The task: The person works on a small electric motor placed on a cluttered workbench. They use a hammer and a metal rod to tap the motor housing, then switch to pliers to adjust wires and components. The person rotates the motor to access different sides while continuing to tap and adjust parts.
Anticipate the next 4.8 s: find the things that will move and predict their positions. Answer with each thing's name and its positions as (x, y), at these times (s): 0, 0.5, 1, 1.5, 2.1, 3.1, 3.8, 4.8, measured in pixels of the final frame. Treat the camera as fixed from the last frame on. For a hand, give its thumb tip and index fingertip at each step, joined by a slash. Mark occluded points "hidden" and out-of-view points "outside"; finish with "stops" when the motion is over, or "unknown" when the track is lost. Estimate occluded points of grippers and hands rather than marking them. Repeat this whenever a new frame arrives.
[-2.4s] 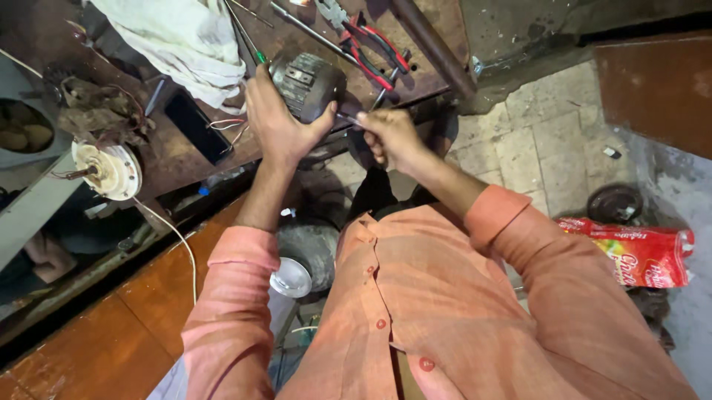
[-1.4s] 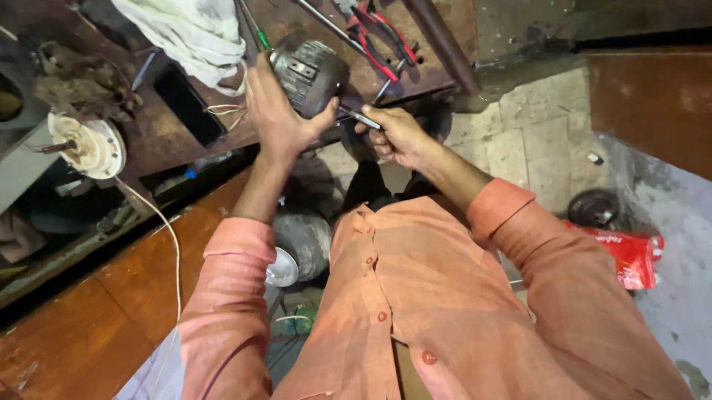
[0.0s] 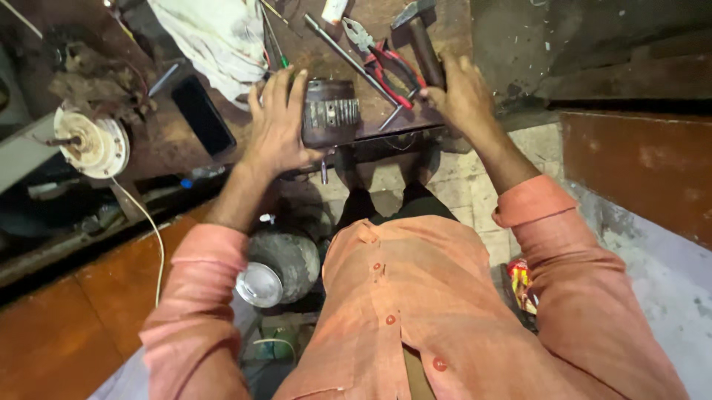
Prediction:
dark ribbed electric motor with shaft and wires: (326, 112) (314, 112) (313, 110) (320, 112) (314, 118) (300, 122) (300, 137) (287, 125)
hammer with brown handle: (426, 53) (427, 101) (397, 164) (373, 136) (387, 120) (427, 78) (416, 72) (416, 72)
red and black pliers: (380, 60) (380, 60) (380, 60) (380, 60) (380, 60) (380, 60) (359, 76) (360, 170)
left hand: (321, 152)/(299, 69) (327, 156)/(271, 80) (323, 132)/(267, 91) (330, 124)/(278, 83) (326, 133)/(272, 92) (243, 124)/(248, 127) (311, 159)/(265, 100) (303, 118)/(253, 100)
right hand: (419, 98)/(437, 51) (436, 126)/(441, 98) (398, 170)/(392, 149) (393, 131)/(385, 112) (397, 118)/(393, 100) (429, 100)/(444, 69) (370, 122)/(371, 89) (380, 206)/(367, 173)

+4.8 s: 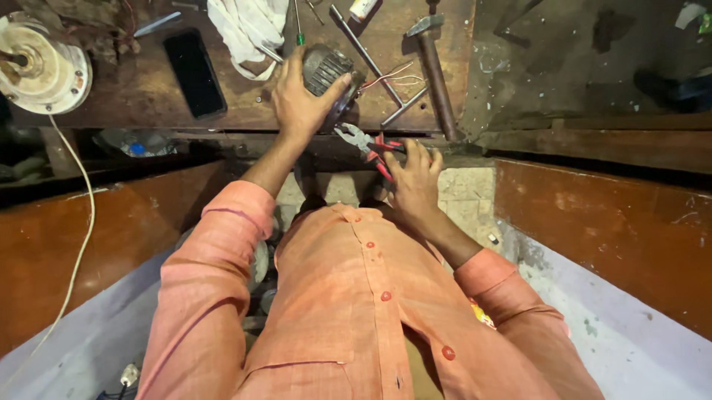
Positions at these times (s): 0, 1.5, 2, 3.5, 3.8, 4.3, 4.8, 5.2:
dark ribbed electric motor with shaft and wires: (328, 81) (321, 80) (333, 74) (341, 76) (345, 72) (340, 85) (351, 65) (347, 81)
red and black pliers: (376, 149) (383, 167) (376, 153) (398, 129) (399, 128) (390, 144) (405, 135) (407, 127)
left hand: (347, 78)/(303, 45) (333, 82)/(262, 54) (345, 73)/(301, 47) (345, 78)/(339, 46) (351, 77)/(345, 42) (348, 91)/(337, 50) (357, 81)/(341, 37) (353, 83)/(349, 44)
right hand: (386, 188)/(386, 151) (390, 212)/(389, 171) (392, 183)/(384, 151) (398, 166)/(399, 134) (400, 163)/(400, 133) (397, 168)/(393, 159) (402, 176)/(393, 158) (409, 167)/(410, 130)

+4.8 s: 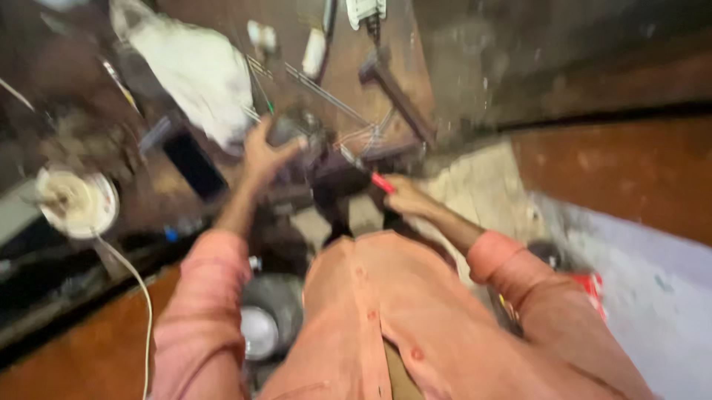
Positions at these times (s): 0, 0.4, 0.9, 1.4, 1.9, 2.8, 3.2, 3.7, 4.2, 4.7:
dark ribbed electric motor with shaft and wires: (296, 139) (297, 153) (298, 152) (291, 164) (286, 178) (341, 173) (343, 170) (338, 172) stops
red and black pliers: (373, 176) (369, 170) (368, 171) (370, 179) (330, 142) (395, 138) stops
left hand: (304, 151)/(281, 120) (302, 153)/(289, 124) (305, 153)/(285, 124) (297, 160)/(273, 134) (291, 196)/(264, 205) (355, 205)/(327, 141) (349, 205)/(321, 141) (345, 203)/(320, 138) (345, 207)/(319, 141) (351, 203)/(316, 144)
right hand: (385, 212)/(371, 198) (386, 202)/(373, 170) (390, 201)/(376, 178) (385, 201)/(379, 184) (350, 171)/(347, 145) (383, 195)/(380, 198) (368, 211)/(375, 195) (369, 202)/(373, 195) (368, 196)/(362, 210) (364, 210)/(369, 196)

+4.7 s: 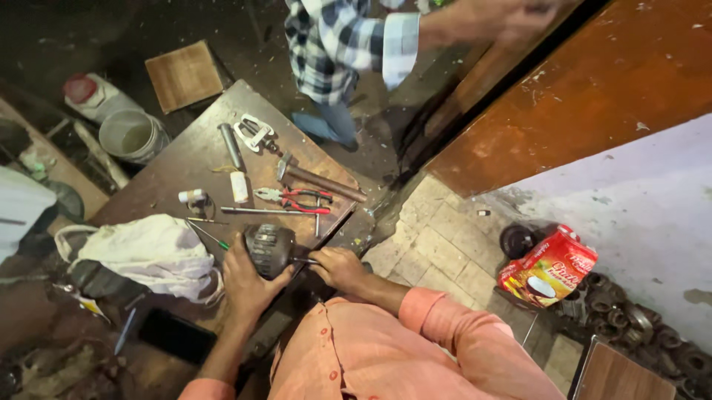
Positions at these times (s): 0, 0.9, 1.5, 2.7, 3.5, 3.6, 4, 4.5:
dark ribbed electric motor with shaft and wires: (270, 249) (287, 246) (280, 246) (270, 248) stops
hammer with brown handle: (322, 181) (322, 181) (339, 173) (366, 280) (342, 196) stops
left hand: (291, 268)/(237, 233) (309, 273)/(253, 229) (297, 273)/(245, 239) (249, 263)/(234, 236) (290, 261)/(235, 230) (287, 255)/(234, 230) (280, 252)/(234, 229) (281, 253)/(236, 229)
right hand: (312, 270)/(311, 256) (346, 214)/(349, 206) (349, 193)/(345, 170) (370, 298)/(366, 264) (310, 278)/(314, 259) (309, 282)/(315, 264) (321, 261)/(320, 275) (308, 285)/(315, 266)

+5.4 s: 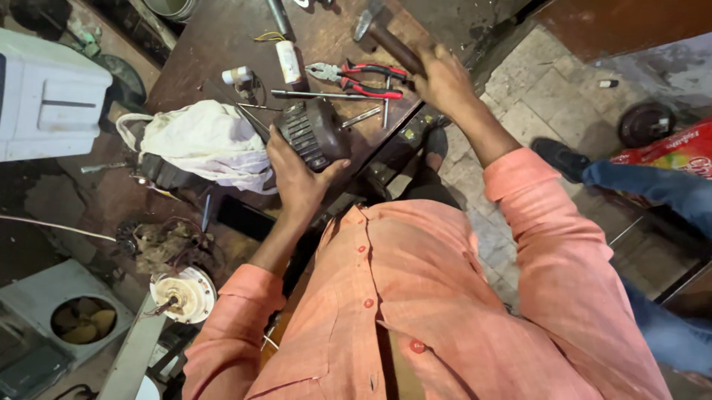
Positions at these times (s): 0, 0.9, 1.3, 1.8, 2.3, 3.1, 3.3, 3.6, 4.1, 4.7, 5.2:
dark ribbed electric motor with shaft and wires: (313, 134) (325, 128) (328, 137) (322, 122) (322, 119) (320, 122) (321, 118) (315, 119) (311, 121) (315, 137) (328, 129)
hammer with brown handle: (403, 54) (416, 110) (401, 60) (407, 51) stops
left hand: (347, 164)/(270, 126) (355, 168)/(288, 119) (338, 176)/(295, 105) (339, 160)/(290, 91) (337, 159)/(289, 90) (336, 161)/(287, 90) (337, 155)/(291, 85) (332, 155)/(283, 85) (330, 156)/(280, 88) (318, 142)/(281, 127) (344, 162)/(288, 118)
right hand: (413, 83)/(415, 47) (415, 134)/(420, 106) (408, 81)/(409, 62) (366, 157)/(371, 147) (369, 154)/(376, 141) (356, 161)/(359, 148) (360, 155)/(365, 140) (359, 154)/(366, 144) (359, 159)/(366, 139) (361, 130)/(369, 97) (356, 152)/(347, 102)

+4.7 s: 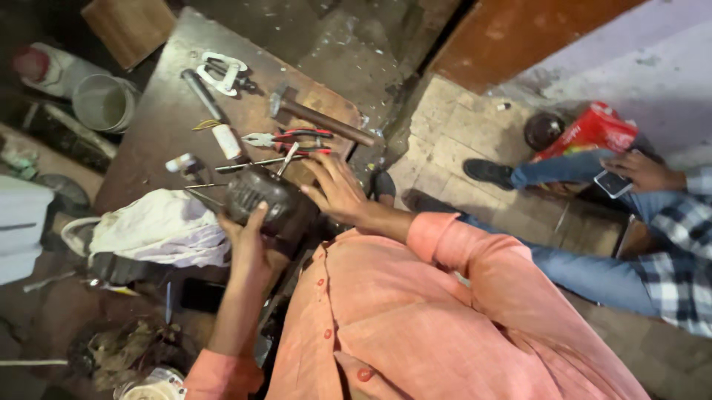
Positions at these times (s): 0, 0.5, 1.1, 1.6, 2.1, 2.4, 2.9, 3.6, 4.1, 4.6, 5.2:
dark ribbed electric motor with shaft and wires: (263, 202) (273, 193) (278, 177) (272, 194) (269, 200) (257, 152) (272, 189) (276, 185) stops
left hand: (265, 207)/(230, 199) (293, 220)/(233, 191) (312, 210)/(292, 190) (333, 179)/(328, 173) (321, 178)/(322, 168) (316, 134)/(315, 126) (306, 162)/(309, 156) (317, 175)/(310, 163) (316, 185)/(312, 176) (326, 192)/(325, 169) (346, 186)/(344, 182)
right hand: (304, 188)/(306, 159) (304, 208)/(287, 166) (368, 177)/(367, 178) (377, 177)/(377, 165) (338, 180)/(337, 173) (336, 131)/(336, 130) (354, 176)/(356, 183) (360, 196)/(359, 192) (362, 200)/(361, 194) (360, 204)/(360, 194) (364, 192)/(367, 185)

